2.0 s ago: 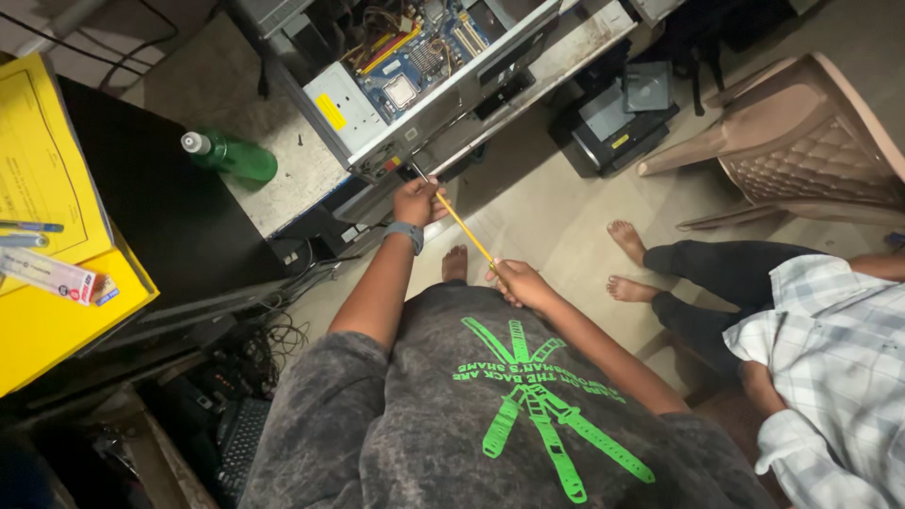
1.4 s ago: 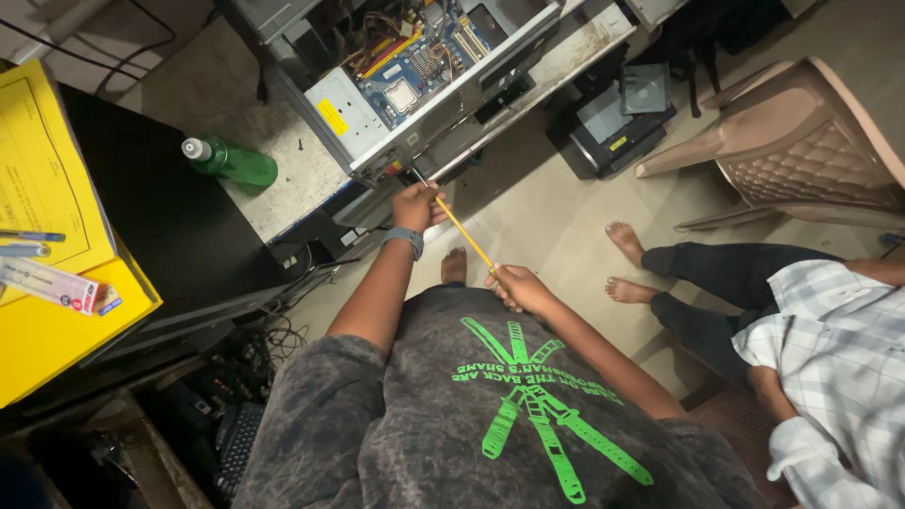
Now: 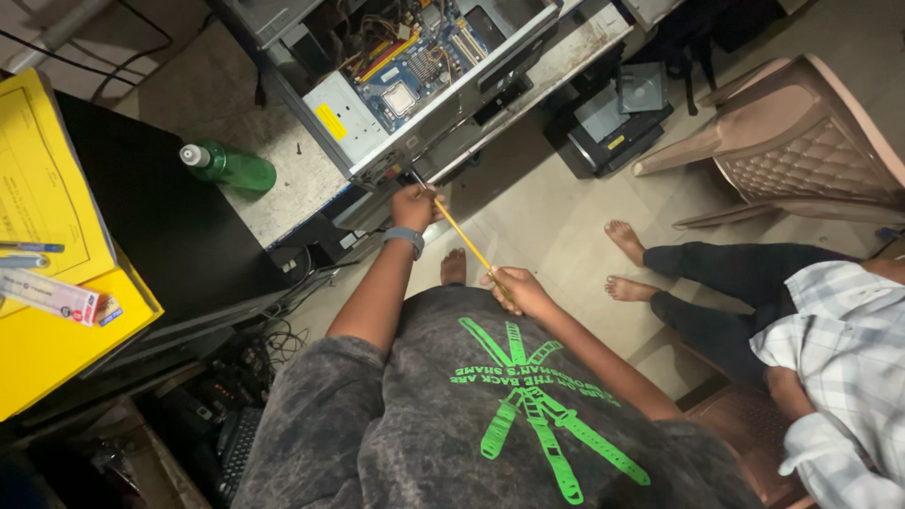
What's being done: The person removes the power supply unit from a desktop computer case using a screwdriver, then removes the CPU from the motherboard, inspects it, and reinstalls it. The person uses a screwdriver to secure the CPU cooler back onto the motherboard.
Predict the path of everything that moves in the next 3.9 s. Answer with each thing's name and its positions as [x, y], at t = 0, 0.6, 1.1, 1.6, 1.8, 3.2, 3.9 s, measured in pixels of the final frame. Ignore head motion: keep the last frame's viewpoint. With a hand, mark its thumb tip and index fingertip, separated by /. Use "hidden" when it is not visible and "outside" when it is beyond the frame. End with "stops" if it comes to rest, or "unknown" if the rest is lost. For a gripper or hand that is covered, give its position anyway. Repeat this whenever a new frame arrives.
right hand: [496, 266]/[484, 284] [501, 270]/[492, 292] [504, 273]/[499, 297] [497, 279]/[498, 285] [514, 271]/[496, 282] [503, 282]/[489, 290] [502, 288]/[505, 286]

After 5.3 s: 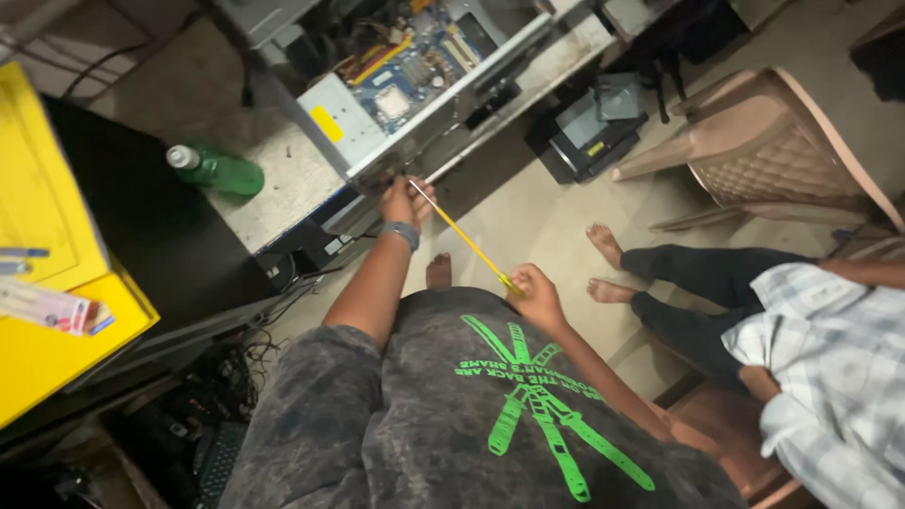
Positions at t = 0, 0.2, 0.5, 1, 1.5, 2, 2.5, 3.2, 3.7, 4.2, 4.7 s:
long yellow screwdriver: [465, 238] [472, 254] [490, 264] [495, 255] [455, 245] [446, 237] [443, 233] [444, 235] [444, 233] [437, 240] [437, 238]
left hand: [403, 176]/[415, 180] [385, 191]/[390, 191] [291, 192]/[299, 195] [254, 192]/[261, 198] [406, 211]/[414, 211] [414, 190]/[412, 184] [413, 191]/[411, 185] [413, 187]/[411, 183] [412, 186]/[409, 182] [410, 191]/[407, 189] [401, 187]/[402, 179]
right hand: [510, 294]/[514, 278] [520, 298]/[525, 287] [532, 305]/[535, 297] [535, 296]/[537, 288] [490, 287]/[489, 276] [478, 271]/[468, 268] [480, 266]/[467, 269] [477, 265]/[461, 269] [477, 264]/[461, 268] [470, 271]/[453, 275] [476, 267]/[451, 274]

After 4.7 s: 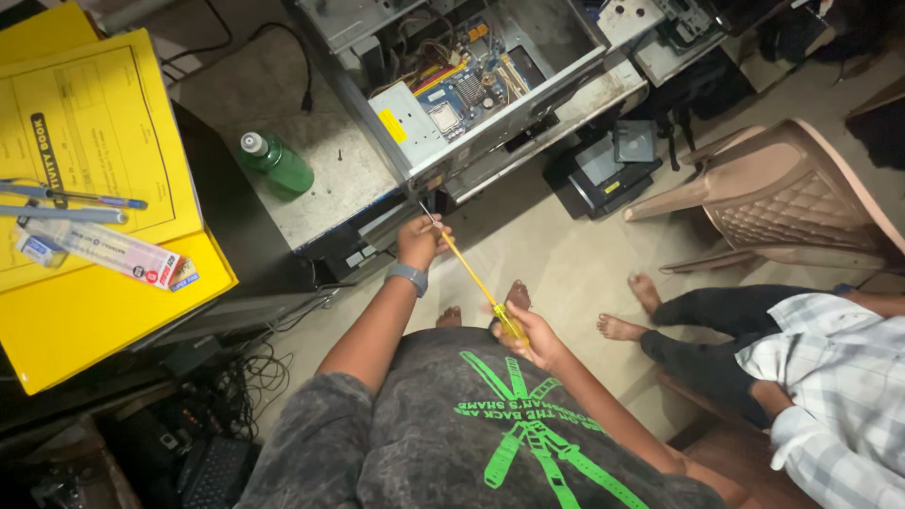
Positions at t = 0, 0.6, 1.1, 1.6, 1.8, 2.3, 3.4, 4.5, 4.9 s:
right hand: [512, 304]/[487, 311] [506, 305]/[485, 319] [499, 312]/[503, 302] [515, 318]/[489, 327] [509, 327]/[487, 330] [523, 320]/[497, 329] [504, 330]/[510, 309] [518, 307]/[495, 316] [505, 329]/[495, 332]

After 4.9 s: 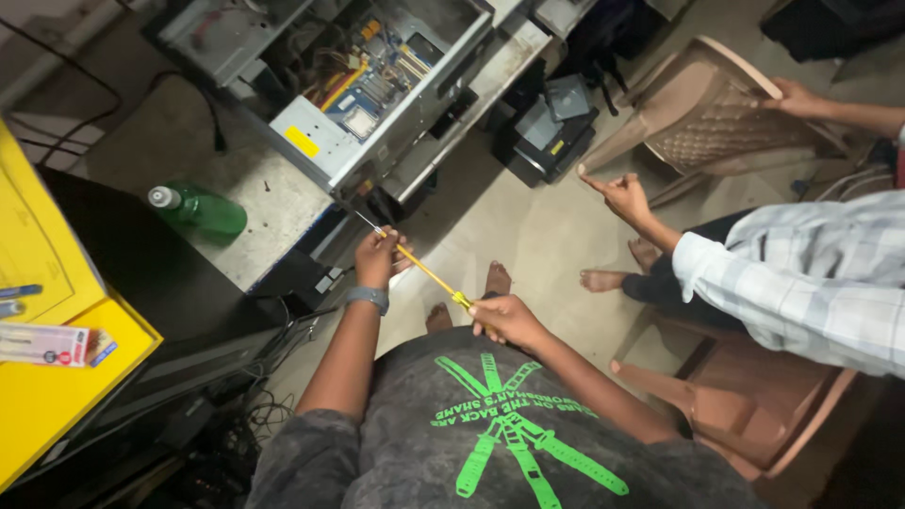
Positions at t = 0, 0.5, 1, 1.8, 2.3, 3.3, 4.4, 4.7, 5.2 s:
long yellow screwdriver: [424, 269] [426, 273] [429, 276] [430, 276] [432, 276] [430, 277] [432, 284] [432, 285] [453, 279]
left hand: [392, 233]/[393, 228] [391, 238]/[391, 232] [390, 236]/[388, 232] [383, 231]/[387, 231] [381, 229]/[386, 230] [384, 227]/[386, 221] [359, 230]/[363, 226] [349, 231]/[351, 227] [237, 249]/[238, 252]
right hand: [473, 310]/[465, 314] [484, 302]/[470, 316] [478, 323]/[474, 310] [480, 329]/[478, 306] [482, 331]/[478, 305] [476, 338]/[476, 334] [484, 340]/[494, 325] [492, 332]/[495, 321] [509, 342]/[508, 332]

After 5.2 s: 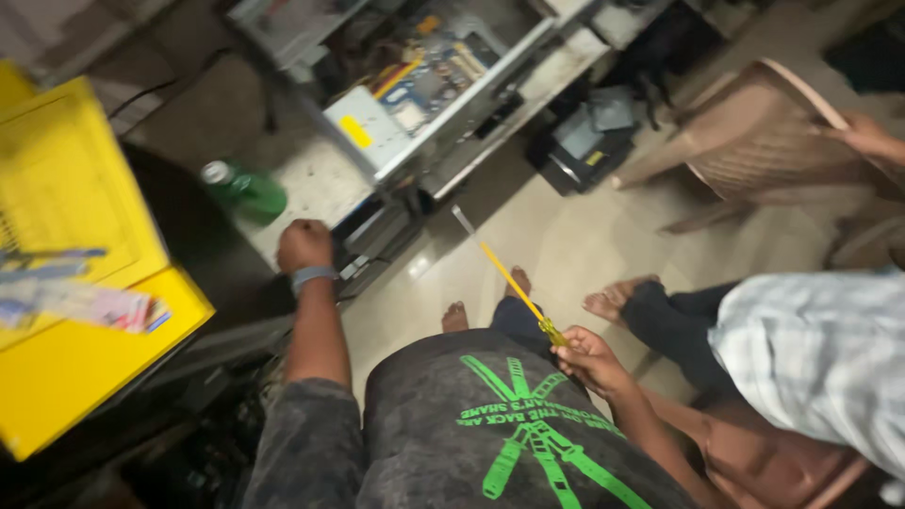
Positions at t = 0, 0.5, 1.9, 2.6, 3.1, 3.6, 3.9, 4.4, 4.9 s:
long yellow screwdriver: [511, 280] [516, 280] [555, 274] [549, 294] [547, 290] [564, 254] [632, 220] [673, 125] [672, 127]
left hand: [311, 222]/[310, 225] [398, 228]/[401, 231] [525, 255]/[527, 248] [497, 251]/[501, 243] [529, 283]/[534, 274] [408, 179]/[377, 147] [438, 195]/[400, 168] [507, 183]/[468, 151] [510, 194]/[477, 160]
right hand: [561, 351]/[560, 340] [549, 358]/[543, 337] [589, 343]/[589, 337] [591, 351]/[591, 350] [582, 330]/[596, 331] [581, 310]/[596, 322] [617, 277]/[620, 292] [647, 170]/[651, 172] [628, 154]/[660, 131]

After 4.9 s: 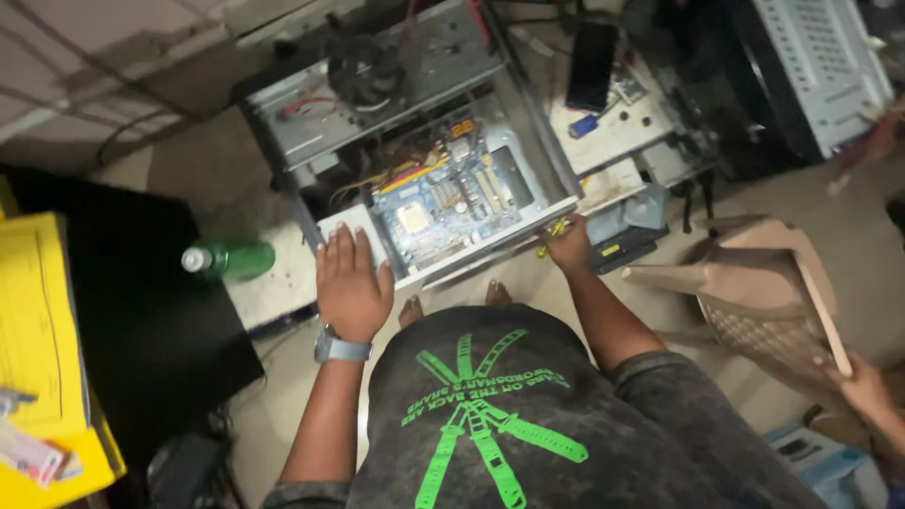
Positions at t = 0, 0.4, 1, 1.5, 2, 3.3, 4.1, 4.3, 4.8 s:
long yellow screwdriver: [573, 212] [573, 216] [537, 246] stops
grey power supply unit with yellow sticker: [353, 240] [353, 240] [353, 240] [366, 243] [359, 244] [373, 219] [457, 227] [436, 202] [353, 191]
left hand: [385, 263]/[357, 228] [368, 261]/[332, 225] [333, 262]/[309, 241] [338, 260]/[311, 242] [335, 256]/[309, 237] [331, 269]/[305, 248] [376, 280]/[412, 196] [329, 255]/[388, 187] [293, 209]/[384, 180]
right hand: [538, 228]/[568, 212] [559, 222]/[573, 216] [362, 238]/[349, 207] [342, 215]/[347, 204] [410, 275]/[323, 206] [427, 251]/[384, 126] [568, 291]/[580, 177] [579, 318]/[594, 205] [481, 285]/[555, 245]

